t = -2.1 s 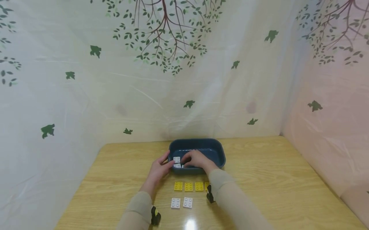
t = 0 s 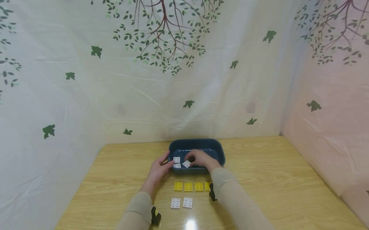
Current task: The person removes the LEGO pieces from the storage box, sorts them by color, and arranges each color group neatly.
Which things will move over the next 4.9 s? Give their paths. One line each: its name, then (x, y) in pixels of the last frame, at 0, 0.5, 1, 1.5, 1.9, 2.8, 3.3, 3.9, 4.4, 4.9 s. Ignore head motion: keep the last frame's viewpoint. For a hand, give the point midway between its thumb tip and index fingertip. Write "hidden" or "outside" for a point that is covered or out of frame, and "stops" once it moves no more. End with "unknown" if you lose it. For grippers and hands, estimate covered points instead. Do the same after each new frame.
white LEGO brick: (187, 164) (187, 162) (190, 157) (199, 158) (204, 166) (204, 188) (202, 196) (201, 201) stops
right hand: (187, 163) (188, 162) (191, 158) (200, 159) (205, 168) (205, 189) (202, 197) (201, 203) (201, 204) (198, 196)

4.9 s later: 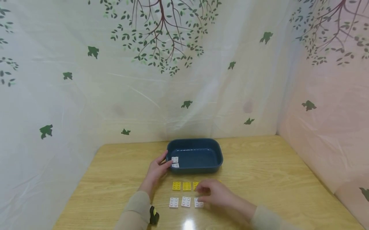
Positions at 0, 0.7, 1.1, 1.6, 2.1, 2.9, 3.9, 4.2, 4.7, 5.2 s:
right hand: (197, 195) (184, 162) (179, 155) (176, 155) (176, 157) stops

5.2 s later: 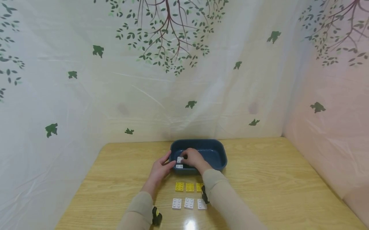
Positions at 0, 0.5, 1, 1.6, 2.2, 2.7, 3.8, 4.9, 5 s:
white LEGO brick: (180, 160) (183, 154) (191, 160) (205, 169) (215, 184) (216, 195) (215, 202) (215, 206) (215, 206)
right hand: (181, 159) (184, 154) (192, 160) (206, 170) (216, 183) (217, 195) (215, 202) (207, 176) (203, 170)

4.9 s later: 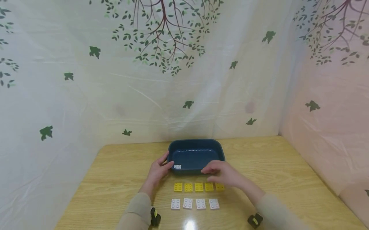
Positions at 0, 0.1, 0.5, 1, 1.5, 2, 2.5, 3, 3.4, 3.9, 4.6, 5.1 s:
white LEGO brick: (178, 167) (178, 167) (178, 167) (178, 167) (178, 167) (177, 167) (178, 167) (180, 167) (181, 166) (183, 164) (189, 160) (200, 163)
right hand: (205, 176) (201, 171) (188, 160) (181, 160) (178, 162) (178, 165) (179, 165) (180, 166) (181, 166) (183, 164) (189, 161) (200, 163)

